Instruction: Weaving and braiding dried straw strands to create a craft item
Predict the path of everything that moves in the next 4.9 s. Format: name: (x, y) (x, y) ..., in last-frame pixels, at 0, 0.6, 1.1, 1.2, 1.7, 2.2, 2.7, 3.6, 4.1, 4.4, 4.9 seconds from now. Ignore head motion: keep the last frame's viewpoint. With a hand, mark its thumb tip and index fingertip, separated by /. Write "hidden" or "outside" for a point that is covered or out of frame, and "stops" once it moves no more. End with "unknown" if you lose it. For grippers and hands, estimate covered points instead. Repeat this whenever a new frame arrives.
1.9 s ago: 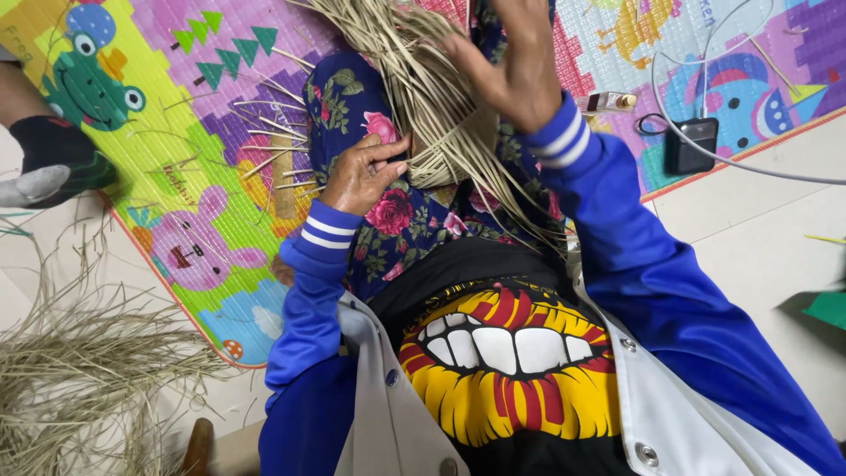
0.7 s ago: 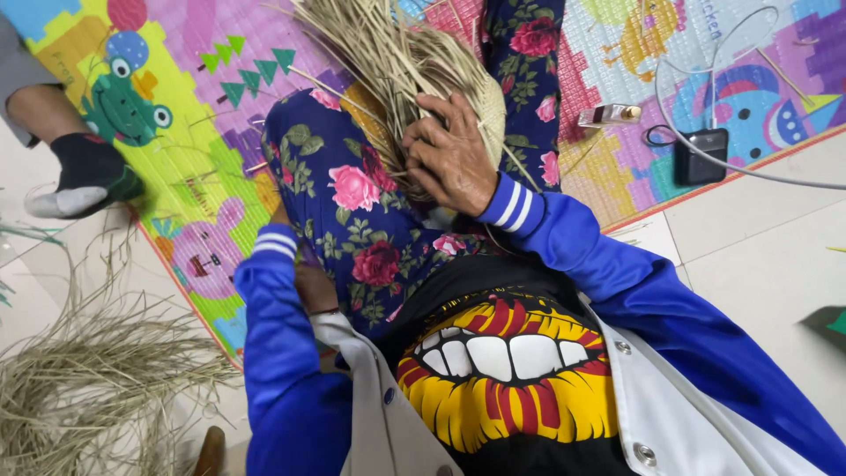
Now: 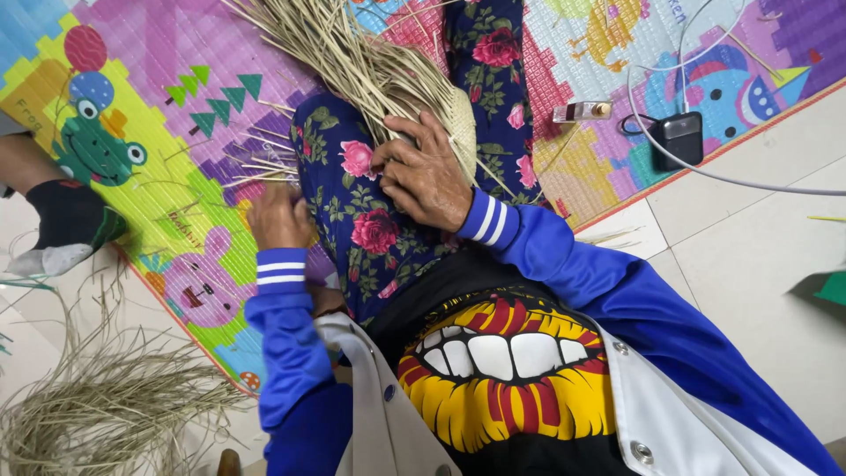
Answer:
partly woven straw basket with long loose strands: (416, 103) (422, 125) (417, 127) (416, 125) (420, 130) (421, 129) (418, 118) (411, 118) (409, 108) (413, 111) (411, 121)
left hand: (303, 202)/(301, 204) (413, 157)/(397, 131) (409, 180)/(385, 161) (407, 188)/(388, 177) (407, 187)/(391, 189) (405, 180)/(391, 202) (417, 169)/(379, 136) (422, 171)/(400, 162) (421, 166)/(385, 143) (417, 169)/(408, 160) (414, 155)/(405, 159)
right hand: (376, 186)/(389, 187) (466, 170)/(469, 119) (443, 153)/(434, 144) (447, 156)/(443, 136) (457, 172)/(456, 131) (459, 173)/(456, 130) (431, 181)/(422, 170) (395, 131)/(396, 89) (389, 137)/(394, 123) (422, 169)/(409, 138) (430, 185)/(436, 176)

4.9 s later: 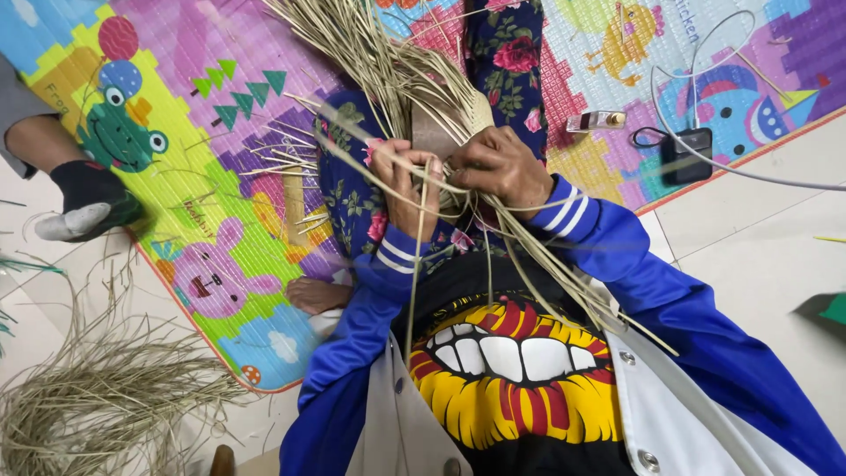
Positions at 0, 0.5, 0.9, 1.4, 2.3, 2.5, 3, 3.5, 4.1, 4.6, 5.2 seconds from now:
left hand: (437, 159)/(428, 162) (445, 166)/(439, 155) (448, 164)/(440, 157) (449, 167)/(437, 153) (450, 168)/(438, 158) (450, 169)/(438, 159) (450, 170)/(438, 158) (454, 170)/(446, 158) (452, 159)/(448, 158) (449, 158)/(447, 156) (451, 158)/(444, 152)
right hand: (452, 187)/(458, 179) (454, 170)/(459, 143) (458, 174)/(461, 159) (454, 158)/(452, 150) (460, 165)/(453, 152) (470, 174)/(455, 161) (464, 171)/(459, 163) (490, 137)/(484, 99) (467, 169)/(464, 161) (465, 162)/(457, 156) (458, 159)/(455, 146)

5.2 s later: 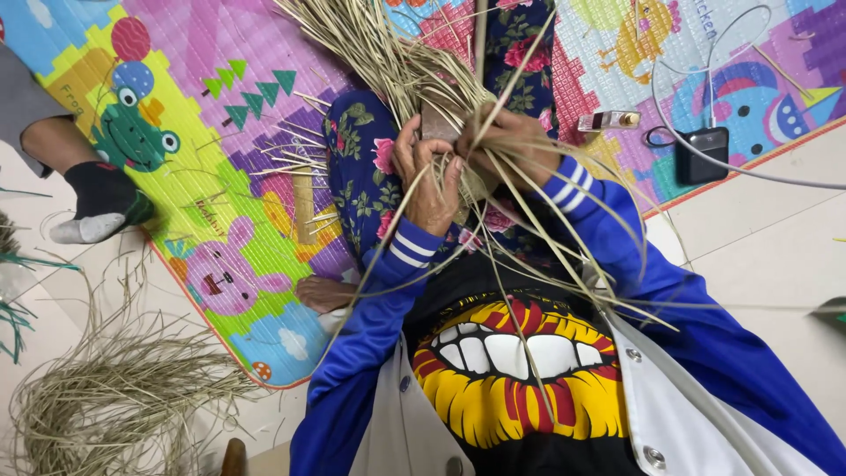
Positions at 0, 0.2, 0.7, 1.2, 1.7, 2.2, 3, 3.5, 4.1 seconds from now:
left hand: (458, 154)/(451, 148) (459, 155)/(450, 143) (457, 154)/(452, 148) (465, 154)/(454, 147) (463, 154)/(454, 143) (472, 147)/(441, 135) (466, 154)/(425, 92) (468, 147)/(476, 128) (470, 151)/(458, 143)
right hand: (465, 155)/(461, 143) (463, 144)/(458, 135) (474, 165)/(471, 155) (478, 147)/(472, 142) (473, 150)/(464, 142) (468, 120)/(472, 121) (482, 151)/(486, 124) (482, 145)/(472, 118) (476, 149)/(475, 140)

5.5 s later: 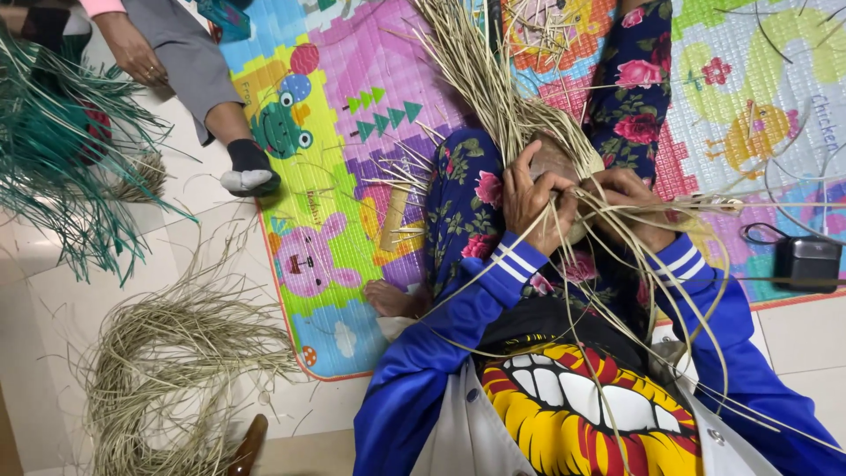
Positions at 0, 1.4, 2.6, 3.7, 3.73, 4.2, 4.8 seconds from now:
left hand: (571, 191)/(564, 188) (580, 189)/(573, 187) (574, 188)/(565, 186) (573, 199)/(568, 190) (571, 201)/(567, 189) (574, 201)/(573, 189) (577, 185)/(581, 184)
right hand: (588, 210)/(584, 198) (602, 190)/(599, 179) (596, 179)/(590, 177) (582, 197)/(586, 187) (580, 194)/(584, 184) (603, 210)/(602, 192) (539, 260)/(571, 221)

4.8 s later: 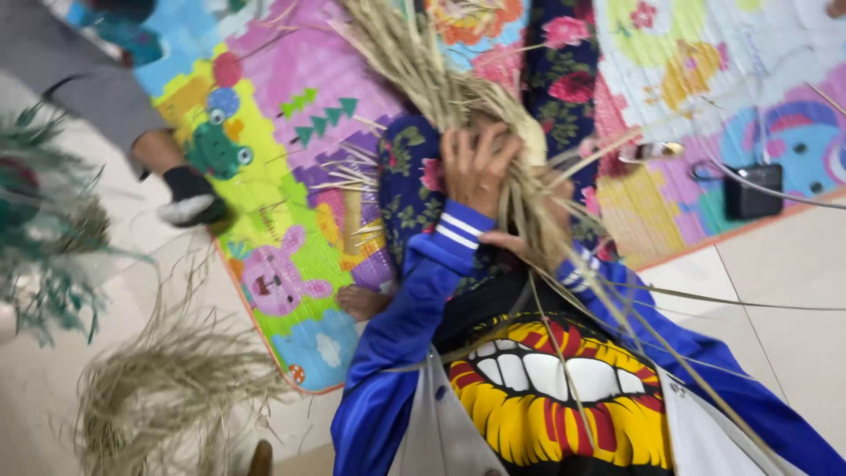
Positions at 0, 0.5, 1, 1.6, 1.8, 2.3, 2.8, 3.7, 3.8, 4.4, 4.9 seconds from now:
partly woven straw basket with long loose strands: (489, 139) (495, 153) (499, 154) (491, 151) (491, 155) (487, 156) (479, 150) (490, 152) (481, 156) (497, 150) (492, 151)
left hand: (515, 147)/(518, 145) (451, 95)/(462, 93) (421, 72)/(439, 91) (448, 90)/(456, 113) (445, 88)/(454, 112) (435, 91)/(443, 111) (416, 85)/(421, 110) (426, 91)/(435, 116) (430, 98)/(440, 120) (452, 93)/(464, 117) (453, 94)/(466, 120)
right hand: (490, 232)/(514, 187) (576, 300)/(576, 296) (641, 255)/(645, 229) (501, 194)/(515, 168) (539, 197)/(544, 177) (527, 204)/(529, 177) (514, 204)/(529, 172) (541, 191)/(545, 159) (534, 177)/(526, 165) (525, 159)/(531, 166) (524, 168)/(528, 160)

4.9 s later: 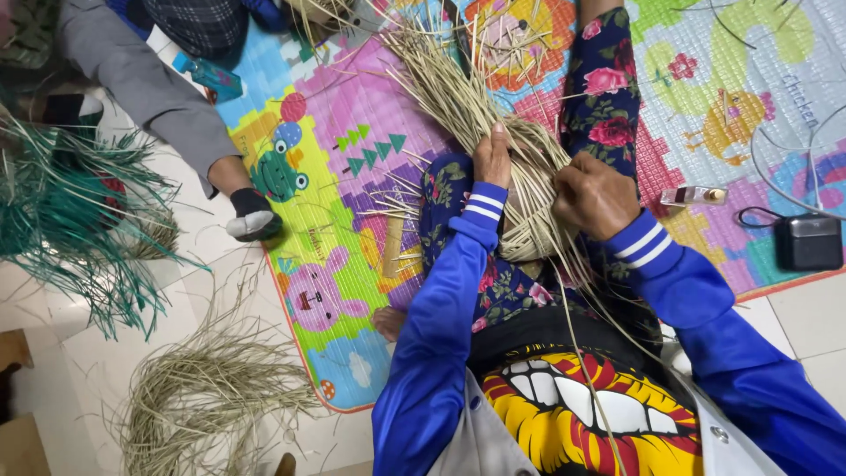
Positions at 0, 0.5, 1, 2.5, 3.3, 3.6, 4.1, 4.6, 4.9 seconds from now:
left hand: (497, 126)/(509, 150) (497, 126)/(508, 149) (497, 138)/(490, 142) (506, 223)/(500, 225) (498, 226)/(495, 226) stops
right hand: (562, 194)/(566, 187) (559, 193)/(570, 190) (438, 281)/(438, 272) (567, 193)/(552, 184) (526, 218)/(557, 176) (530, 216)/(556, 176) (528, 213)/(554, 181) (515, 221)/(550, 178) (493, 220)/(546, 168)

